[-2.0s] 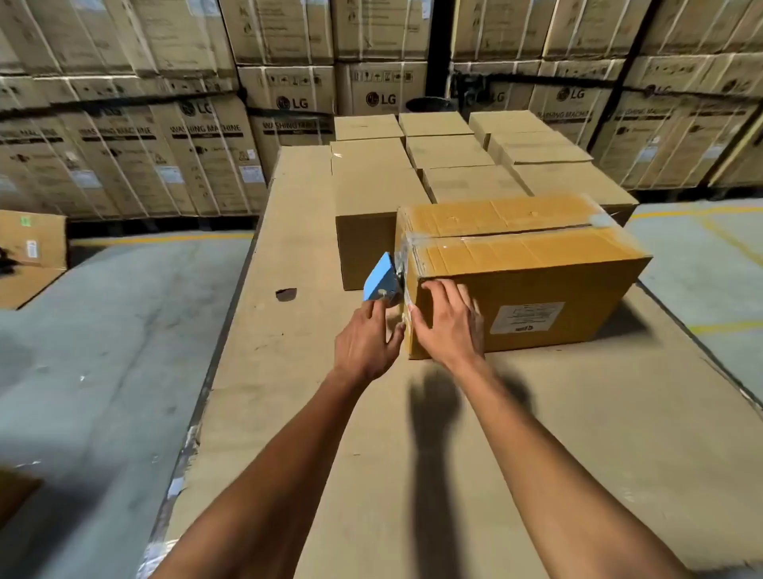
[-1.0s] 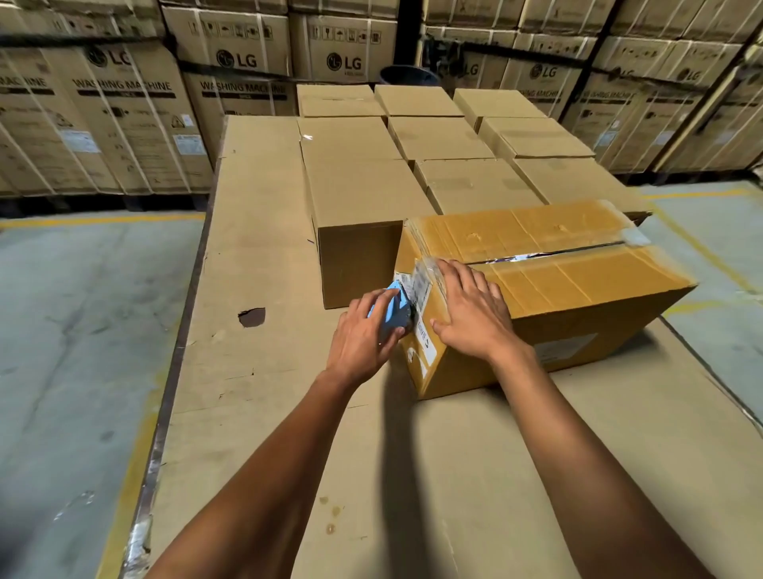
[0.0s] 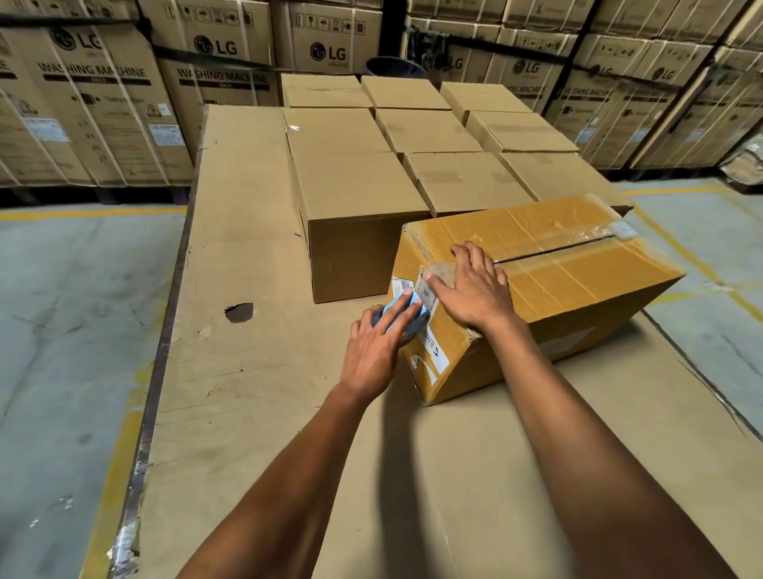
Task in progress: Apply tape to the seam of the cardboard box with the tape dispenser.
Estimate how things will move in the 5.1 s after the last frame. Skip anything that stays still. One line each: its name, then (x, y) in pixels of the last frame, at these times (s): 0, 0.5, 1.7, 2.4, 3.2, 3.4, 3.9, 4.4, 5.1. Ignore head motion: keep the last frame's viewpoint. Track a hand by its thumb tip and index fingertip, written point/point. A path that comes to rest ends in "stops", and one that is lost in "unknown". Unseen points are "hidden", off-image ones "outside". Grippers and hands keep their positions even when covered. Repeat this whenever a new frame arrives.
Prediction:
blue tape dispenser with tape roll: (405, 318) (399, 313) (399, 310) (404, 313) (405, 322) (390, 311) (381, 315) (390, 316) (395, 338)
left hand: (395, 346)/(414, 300) (398, 351)/(415, 299) (387, 337)/(413, 300) (405, 343)/(413, 298) (401, 350)/(409, 307) (391, 342)/(406, 302) (376, 343)/(398, 304) (380, 350)/(389, 301) (422, 403)/(423, 317)
right hand: (427, 270)/(456, 243) (421, 300)/(457, 243) (424, 303)/(454, 242) (423, 303)/(449, 243) (417, 307)/(450, 246) (420, 305)/(449, 246) (427, 290)/(433, 243) (399, 338)/(394, 273) (403, 284)/(406, 293)

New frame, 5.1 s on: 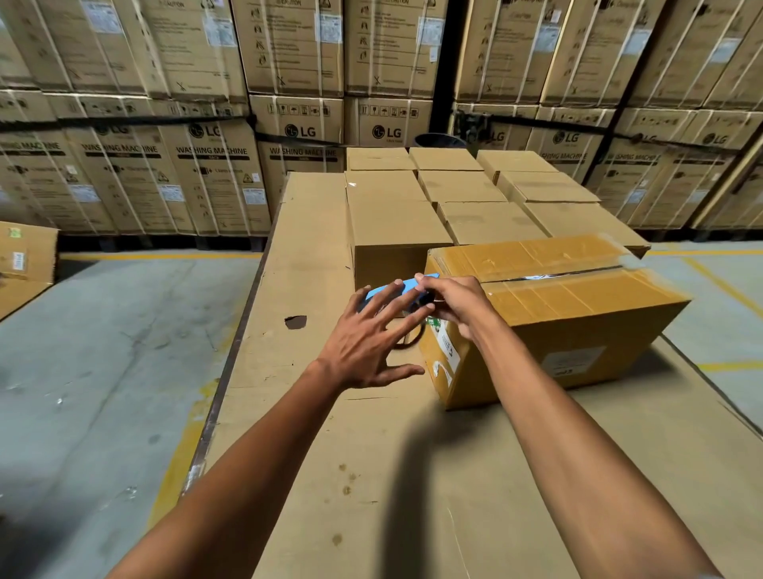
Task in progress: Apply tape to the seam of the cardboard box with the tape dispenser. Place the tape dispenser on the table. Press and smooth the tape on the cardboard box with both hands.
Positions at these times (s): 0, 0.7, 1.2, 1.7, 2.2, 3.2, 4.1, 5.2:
blue tape dispenser with tape roll: (403, 307) (385, 316) (367, 322) (361, 345) (354, 361) stops
left hand: (423, 365)/(427, 300) (382, 361)/(394, 309) (365, 358)/(376, 310) (358, 372)/(370, 351) (346, 393)/(361, 372) (360, 364)/(376, 331) (459, 315)/(445, 306) (455, 294)/(441, 279)
right hand: (416, 279)/(419, 289) (420, 322)/(411, 293) (389, 336)/(382, 300) (369, 373)/(368, 344) (363, 389)/(367, 363) (396, 335)/(389, 316) (465, 299)/(462, 279) (464, 295)/(460, 266)

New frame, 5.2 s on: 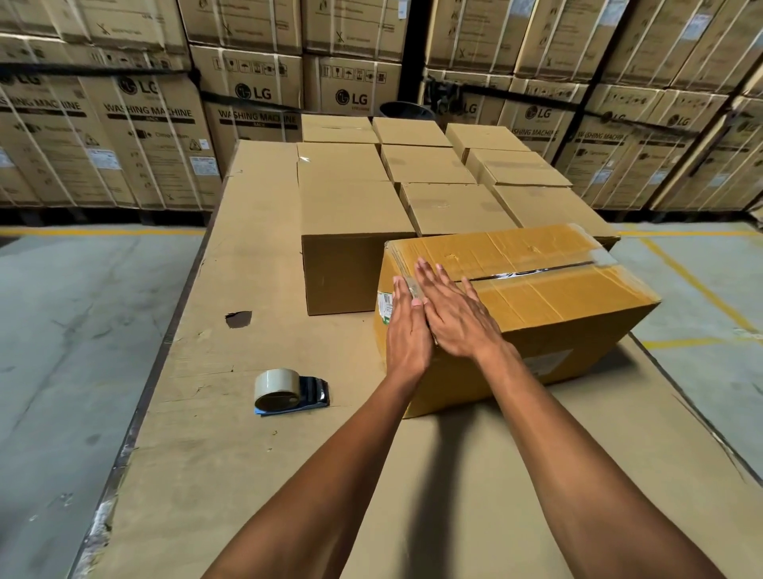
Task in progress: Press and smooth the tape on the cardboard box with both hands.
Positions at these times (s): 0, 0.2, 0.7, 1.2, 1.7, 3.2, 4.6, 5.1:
left hand: (413, 298)/(398, 278) (409, 310)/(398, 289) (407, 309)/(397, 284) (409, 302)/(401, 280) (409, 308)/(398, 288) (420, 319)/(403, 291) (417, 312)/(401, 283) (414, 312)/(393, 287)
right hand: (423, 300)/(420, 265) (425, 298)/(418, 272) (423, 299)/(411, 272) (420, 301)/(413, 274) (428, 309)/(420, 280) (435, 312)/(424, 288) (422, 304)/(414, 275) (423, 304)/(411, 271)

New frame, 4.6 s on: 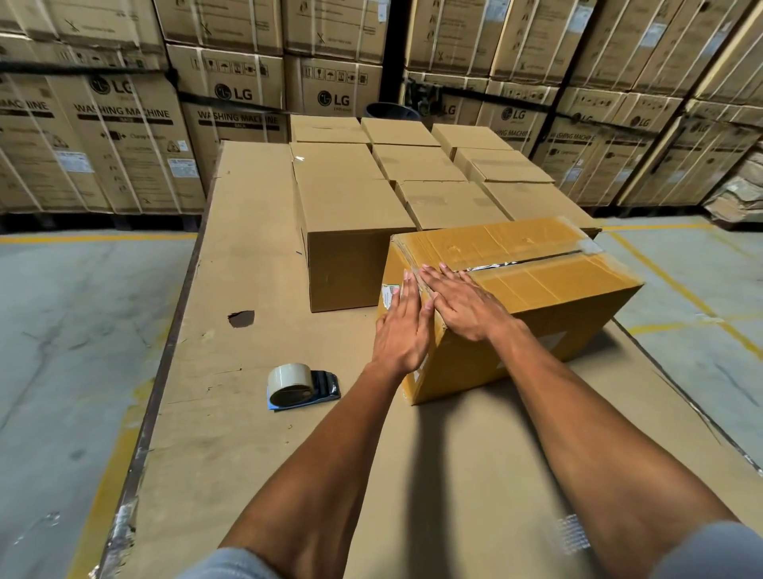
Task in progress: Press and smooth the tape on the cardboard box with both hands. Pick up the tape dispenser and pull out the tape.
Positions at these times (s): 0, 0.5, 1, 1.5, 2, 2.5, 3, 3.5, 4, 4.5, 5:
blue tape dispenser with tape roll: (300, 388) (300, 388) (300, 388) (300, 388) (300, 388) (300, 388) (300, 388) (300, 388) (318, 384) (318, 373) (317, 353)
left hand: (431, 301)/(411, 274) (427, 301)/(403, 279) (424, 307)/(403, 295) (425, 317)/(404, 306) (427, 318)/(412, 304) (428, 292)/(411, 270) (415, 320)/(394, 305) (322, 382)/(315, 343) (307, 406)/(316, 369) (319, 391)/(314, 359) (312, 379)/(316, 341)
right hand: (434, 293)/(424, 266) (435, 293)/(421, 263) (435, 293)/(439, 265) (444, 287)/(445, 275) (444, 289)/(441, 280) (434, 294)/(424, 263) (445, 293)/(453, 272) (350, 351)/(343, 335) (331, 403)/(323, 361) (331, 389)/(320, 359) (334, 365)/(332, 331)

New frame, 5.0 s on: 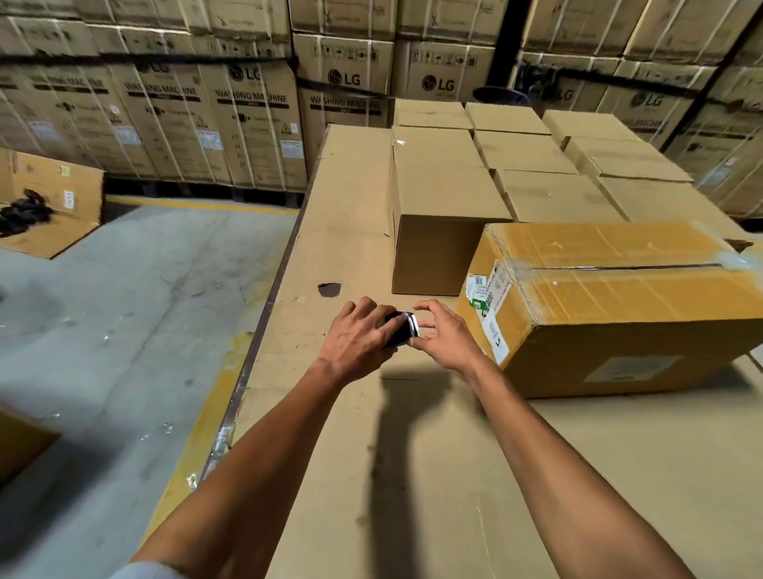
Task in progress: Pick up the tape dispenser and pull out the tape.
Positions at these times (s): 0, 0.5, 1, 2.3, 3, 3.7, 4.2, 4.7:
blue tape dispenser with tape roll: (397, 328) (403, 332) (397, 329) (405, 319) (408, 313) (412, 315) (416, 320) (418, 317)
left hand: (388, 353)/(397, 317) (391, 350)/(400, 310) (389, 347)/(398, 309) (394, 341)/(411, 309) (394, 337)/(414, 304) (395, 341)/(410, 306) (397, 346)/(407, 309) (398, 339)/(406, 307)
right hand: (411, 343)/(413, 310) (424, 311)/(422, 314) (415, 313)/(415, 316) (437, 307)/(432, 305) (444, 297)/(442, 297) (447, 301)/(445, 298) (451, 283)/(440, 304) (445, 297)/(445, 303)

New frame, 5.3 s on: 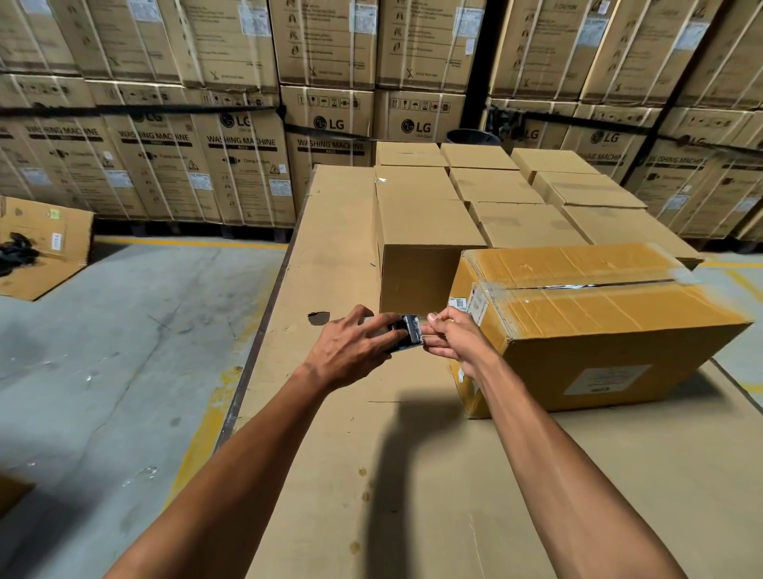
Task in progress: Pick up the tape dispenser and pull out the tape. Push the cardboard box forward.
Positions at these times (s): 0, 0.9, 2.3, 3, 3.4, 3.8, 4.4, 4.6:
blue tape dispenser with tape roll: (401, 332) (397, 354) (385, 370) (353, 358) stops
yellow-brown taped cardboard box: (590, 326) (590, 326) (590, 326) (590, 326) (590, 326) (579, 327) (556, 320) (552, 320)
left hand: (385, 356)/(399, 328) (381, 372)/(396, 342) (369, 364)/(385, 351) (439, 346)/(448, 315) (530, 370)/(551, 327) (549, 377)/(574, 333) (538, 364)/(570, 319) (553, 348)/(574, 306)
right hand: (430, 317)/(431, 323) (428, 340)/(422, 344) (417, 356)/(413, 359) (481, 304)/(472, 290) (569, 351)/(569, 307) (631, 360)/(627, 312) (611, 348)/(626, 305) (633, 335)/(646, 297)

